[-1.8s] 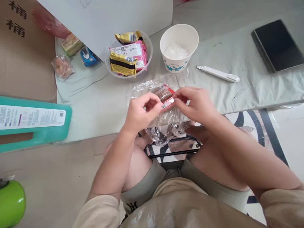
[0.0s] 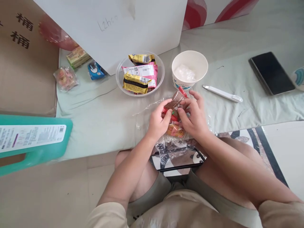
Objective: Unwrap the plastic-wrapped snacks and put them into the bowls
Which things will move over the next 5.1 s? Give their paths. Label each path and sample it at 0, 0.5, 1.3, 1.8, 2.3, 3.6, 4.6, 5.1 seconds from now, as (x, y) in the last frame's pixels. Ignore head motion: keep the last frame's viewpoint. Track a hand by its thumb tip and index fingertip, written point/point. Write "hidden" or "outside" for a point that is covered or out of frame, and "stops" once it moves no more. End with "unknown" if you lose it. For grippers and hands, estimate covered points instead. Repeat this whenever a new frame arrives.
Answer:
clear plastic wrap: (173, 134) (173, 134) (173, 134) (173, 134) (173, 134) (173, 134) (183, 122) (184, 114)
orange snack in pink and clear packet: (175, 129) (175, 128) (161, 62) (157, 79) (158, 73) stops
brown snack packet with red ends: (174, 104) (171, 101) (174, 101) (174, 102) (179, 105) (121, 64) (125, 58) (125, 58)
left hand: (170, 110)/(172, 101) (164, 105)/(163, 96) (167, 106)/(166, 97) (167, 107)/(168, 98) (170, 110)/(168, 99) (174, 111)/(173, 111) (177, 121)/(177, 122) (192, 134)/(196, 126)
right hand: (180, 109)/(179, 106) (174, 132)/(180, 130) (159, 61)/(159, 39) (149, 74)/(156, 68) (184, 105)/(188, 105) (129, 58)/(111, 57) (204, 101)/(201, 103) (215, 89)/(211, 88)

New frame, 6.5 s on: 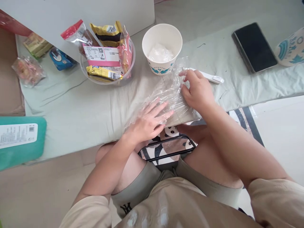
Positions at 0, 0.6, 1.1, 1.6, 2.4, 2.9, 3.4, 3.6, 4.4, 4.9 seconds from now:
clear plastic wrap: (167, 101) (153, 104) (155, 101) (151, 109) (153, 117) (143, 108) (159, 108) (165, 108) (165, 109) (161, 113)
left hand: (162, 123)/(172, 113) (151, 121)/(158, 123) (135, 112)/(139, 113) (138, 101)/(126, 87) (133, 103)/(123, 108) (109, 110)/(101, 111) (127, 107)/(120, 95) (134, 104)/(132, 101) (122, 97)/(116, 101) (128, 105)/(120, 87)
right hand: (182, 86)/(178, 76) (171, 78)/(175, 57) (186, 84)/(184, 83) (174, 123)/(173, 128) (205, 114)/(200, 85) (171, 104)/(171, 104) (184, 86)/(190, 95) (191, 88)/(196, 94) (201, 83)/(211, 88) (187, 102)/(183, 87)

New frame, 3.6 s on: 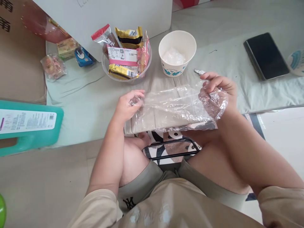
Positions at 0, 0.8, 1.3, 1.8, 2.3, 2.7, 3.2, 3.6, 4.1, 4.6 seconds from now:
clear plastic wrap: (175, 106) (175, 107) (171, 111) (167, 119) (168, 100) (166, 94) (167, 107) (169, 103) stops
left hand: (145, 101)/(143, 98) (137, 94)/(131, 97) (141, 101)/(134, 85) (151, 112)/(149, 95) (160, 98)/(167, 93) (162, 97)/(162, 96) (154, 100)/(154, 102) (149, 94)/(153, 98) (152, 95)/(153, 84) (153, 86)/(155, 91)
right hand: (203, 89)/(206, 95) (212, 84)/(221, 90) (197, 102)/(193, 88) (171, 116)/(169, 104) (169, 93)/(178, 93) (173, 99)/(175, 96) (175, 94)/(178, 96) (183, 92)/(183, 97) (172, 101)/(176, 97) (181, 85)/(178, 97)

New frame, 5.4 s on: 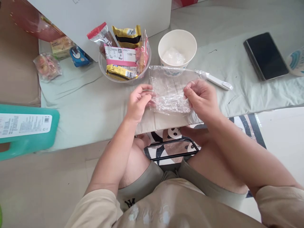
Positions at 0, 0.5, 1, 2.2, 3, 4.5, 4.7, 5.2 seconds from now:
clear plastic wrap: (172, 92) (172, 94) (172, 93) (172, 93) (174, 96) (167, 97) (169, 104) (168, 101)
left hand: (153, 97)/(151, 91) (160, 95)/(155, 99) (154, 87)/(153, 93) (160, 95)/(154, 95) (160, 103)/(158, 99) (160, 94)/(155, 93) (158, 94)/(154, 93) (158, 102)/(154, 97)
right hand: (180, 87)/(186, 92) (179, 88)/(187, 96) (178, 88)/(184, 95) (180, 88)/(189, 96) (181, 89)/(191, 98) (175, 100)/(176, 97) (180, 96)/(180, 95) (178, 101)/(180, 95)

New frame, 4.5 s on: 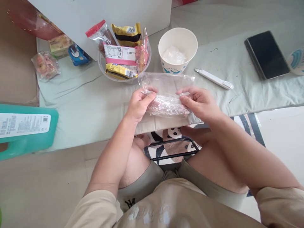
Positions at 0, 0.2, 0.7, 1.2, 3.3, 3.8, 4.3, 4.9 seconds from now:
clear plastic wrap: (168, 96) (170, 103) (168, 100) (166, 112) (186, 32) (179, 39) (173, 46) (173, 46)
brown snack packet with red ends: (102, 36) (102, 36) (102, 36) (102, 36) (102, 36) (102, 36) (102, 36) (88, 28)
left hand: (160, 94)/(155, 93) (159, 94)/(154, 92) (158, 101)/(154, 97) (157, 97)/(163, 88) (194, 18)/(195, 1) (184, 43)/(188, 49) (95, 64)/(88, 49) (99, 69)/(89, 53)
right hand: (175, 100)/(176, 97) (181, 95)/(181, 95) (178, 101)/(180, 94) (167, 115)/(171, 115) (236, 21)/(228, 26) (234, 22)/(228, 31) (144, 90)/(140, 59) (134, 94)/(132, 53)

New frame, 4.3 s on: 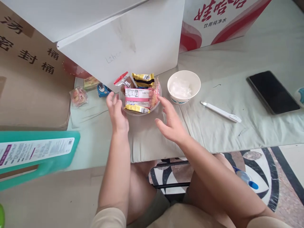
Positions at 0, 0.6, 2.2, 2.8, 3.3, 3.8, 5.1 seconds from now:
brown snack packet with red ends: (124, 81) (119, 82) outside hidden hidden hidden hidden
clear plastic bowl of snack packets: (140, 95) (140, 100) outside outside stops
small blue snack packet: (103, 91) (103, 91) (103, 91) (103, 91) (103, 91) (99, 90) (80, 114)
left hand: (119, 101)/(115, 90) (123, 110)/(117, 97) (259, 11)/(259, 17) (215, 69)/(217, 99) (95, 115)/(97, 120) (87, 115)/(92, 119) (77, 115)/(83, 112)
right hand: (157, 122)/(154, 98) (149, 128)/(149, 100) (274, 21)/outside (199, 108)/(199, 84) (103, 102)/(93, 100) (98, 99)/(99, 95) unknown

